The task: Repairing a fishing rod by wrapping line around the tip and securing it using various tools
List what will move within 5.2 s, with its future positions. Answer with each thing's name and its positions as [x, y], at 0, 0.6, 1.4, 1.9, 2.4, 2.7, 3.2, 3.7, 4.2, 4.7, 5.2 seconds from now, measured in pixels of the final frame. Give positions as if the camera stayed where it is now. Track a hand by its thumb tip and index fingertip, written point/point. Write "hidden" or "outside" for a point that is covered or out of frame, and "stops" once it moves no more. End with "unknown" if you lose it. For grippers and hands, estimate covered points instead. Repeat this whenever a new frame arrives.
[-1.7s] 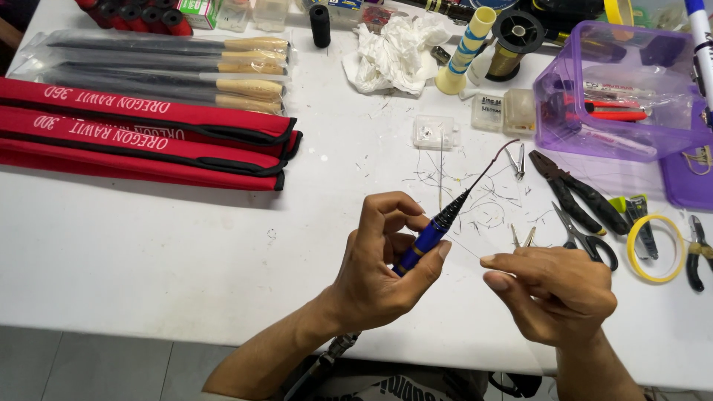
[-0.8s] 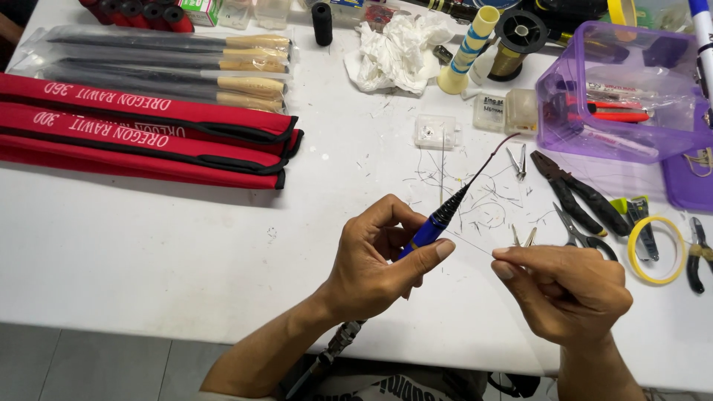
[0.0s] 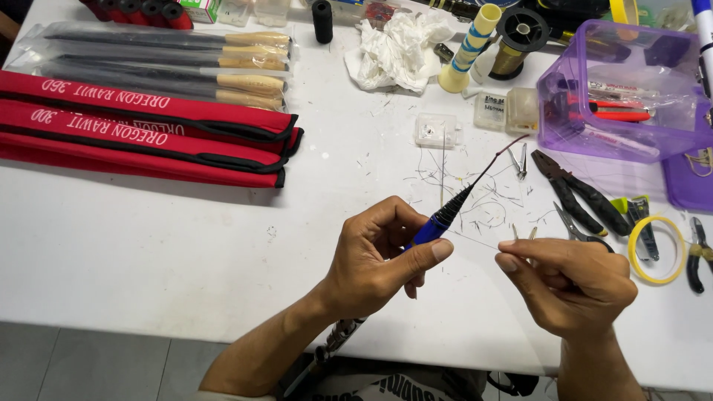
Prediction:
blue and white telescopic fishing rod: [407, 252] [399, 249] [405, 255] [400, 257] [394, 272] [398, 254] [395, 272] [394, 276] [399, 251] [392, 276] [393, 276]
left hand: [447, 249]/[426, 243] [445, 243]/[415, 233] [442, 248]/[430, 242] [440, 241]/[431, 232] [429, 228]/[444, 239] [444, 253]/[435, 223] [426, 226]/[451, 231] [432, 234]/[443, 236] [443, 245]/[440, 225] [434, 240]/[432, 234] [429, 232]/[446, 234]
right hand: [499, 255]/[514, 242] [498, 264]/[503, 251] [499, 251]/[513, 238] [519, 270]/[526, 258] [507, 249]/[524, 237] [505, 248]/[520, 239] [506, 246]/[521, 236] [506, 247]/[521, 237] [505, 252]/[519, 243] [510, 248]/[522, 238] [515, 252]/[529, 242]

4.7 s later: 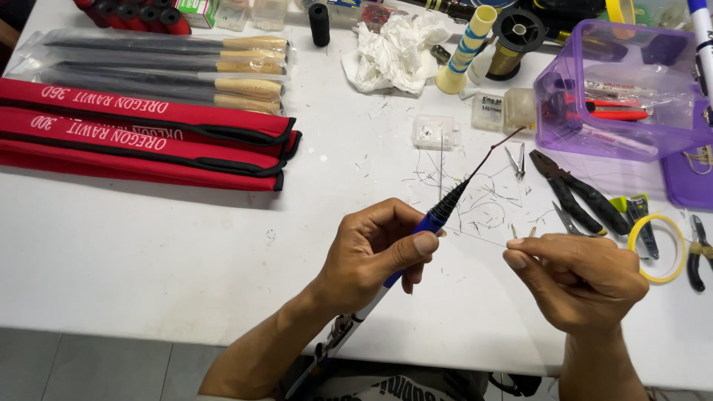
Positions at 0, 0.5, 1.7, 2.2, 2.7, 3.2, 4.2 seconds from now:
left hand: [432, 243]/[430, 237] [427, 235]/[444, 237] [417, 227]/[450, 228] [435, 241]/[413, 224] [421, 230]/[442, 231] [425, 239]/[418, 233] [419, 225]/[442, 228]
right hand: [508, 250]/[521, 239] [514, 254]/[528, 243] [515, 250]/[528, 241] [523, 255]/[537, 246] [516, 247]/[531, 238] stops

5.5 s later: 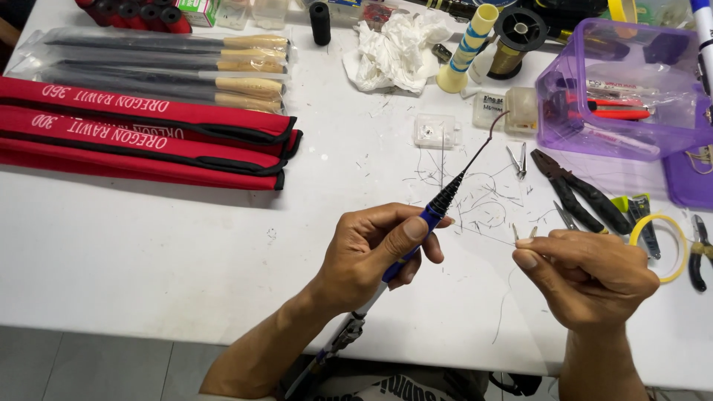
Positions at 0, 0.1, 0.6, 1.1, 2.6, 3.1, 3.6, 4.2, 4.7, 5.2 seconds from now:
blue and white telescopic fishing rod: [390, 274] [390, 270] [390, 275] [391, 274] [396, 279] [392, 287] [403, 281] [375, 262] [372, 257] [373, 257]
thin dark wrapping thread: [492, 239] [493, 239] [492, 239] [492, 239] [489, 238] [481, 238] [485, 251] [457, 279] stops
thin metal needle: [442, 166] [442, 166] [442, 166] [442, 166] [442, 166] [442, 166] [442, 166] [442, 166] [450, 162] [458, 156]
left hand: [421, 225]/[447, 222] [436, 248]/[429, 218] [421, 226]/[445, 223] [419, 224]/[449, 229] [434, 237]/[448, 215] [449, 246]/[447, 237] [468, 250]/[461, 252] [423, 218]/[423, 223] stops
right hand: [517, 245]/[528, 238] [517, 245]/[528, 240] [518, 245]/[529, 238] [517, 244]/[528, 240] [513, 247]/[522, 242] [505, 250]/[513, 248] [503, 266]/[510, 263] [454, 173]/[464, 174] [452, 166]/[457, 171] [468, 164]/[471, 168]

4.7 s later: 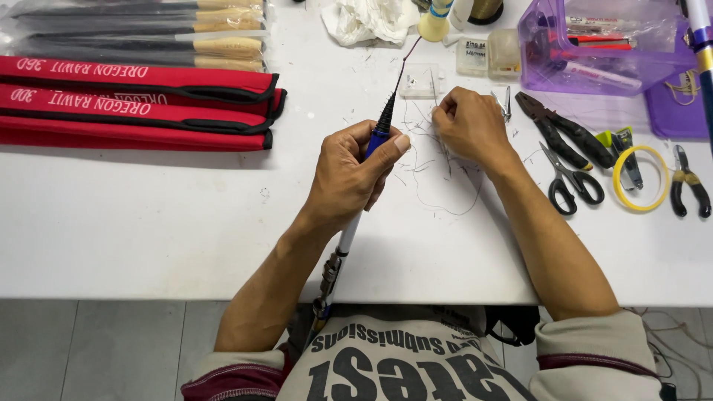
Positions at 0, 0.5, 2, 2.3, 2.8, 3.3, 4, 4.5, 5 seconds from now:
thin metal needle: [436, 106] [443, 97] [440, 100] [440, 100] [470, 116] [432, 160] [432, 158] [433, 160] [460, 151]
right hand: [438, 109]/[443, 114] [453, 104]/[456, 108] [448, 105]/[448, 109] [447, 105]/[448, 109] [492, 121]/[500, 131] [459, 168]/[469, 171] [461, 165]/[470, 170] [462, 168]/[471, 170] [483, 156]/[497, 158]

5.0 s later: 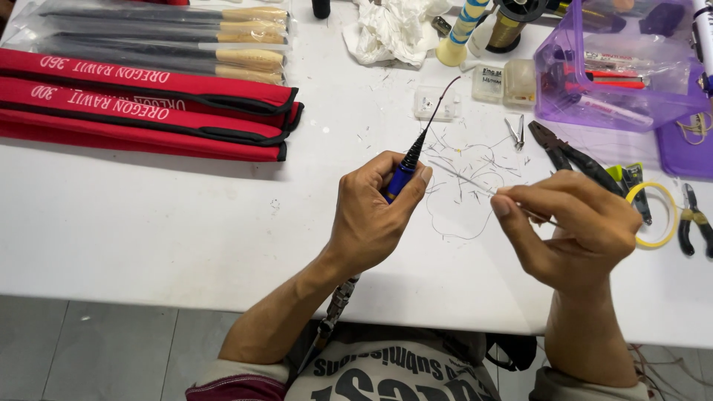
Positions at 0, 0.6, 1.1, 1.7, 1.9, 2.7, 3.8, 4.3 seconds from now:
thin metal needle: [477, 186] [456, 124] [446, 125] [449, 151] stops
left hand: [429, 170]/[419, 188] [419, 170]/[418, 178] [424, 173]/[422, 182] [418, 164]/[410, 179] [420, 165]/[410, 179] [439, 182]/[430, 196] stops
right hand: [498, 191]/[512, 194] [457, 135]/[463, 143] [444, 128]/[458, 145] [627, 239]/[622, 241] [688, 266]/[678, 272] [472, 192]/[501, 210] [504, 147]/[494, 147] [519, 206]/[537, 207]

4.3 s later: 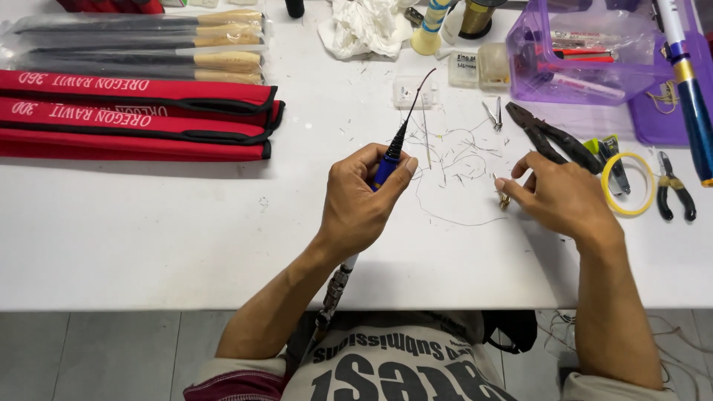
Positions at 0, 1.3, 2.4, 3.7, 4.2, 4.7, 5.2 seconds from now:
blue and white telescopic fishing rod: [369, 209] [381, 211] [380, 221] [381, 224] [381, 225] [375, 221] [372, 219]
gold nail clipper: [504, 194] [472, 139] [457, 176] [441, 192] [441, 191] [488, 146] [480, 189]
left hand: [414, 162]/[408, 176] [425, 181]/[414, 177] [429, 193]/[429, 189] [430, 204]/[420, 204] [430, 202]/[423, 202] [426, 191]/[431, 191] [430, 193]/[433, 192]
right hand: [500, 184]/[518, 184] [476, 138]/[479, 155] [452, 205]/[493, 180] [439, 216]/[470, 198] [439, 215]/[470, 197] [481, 147]/[513, 109] [456, 154]/[459, 155]

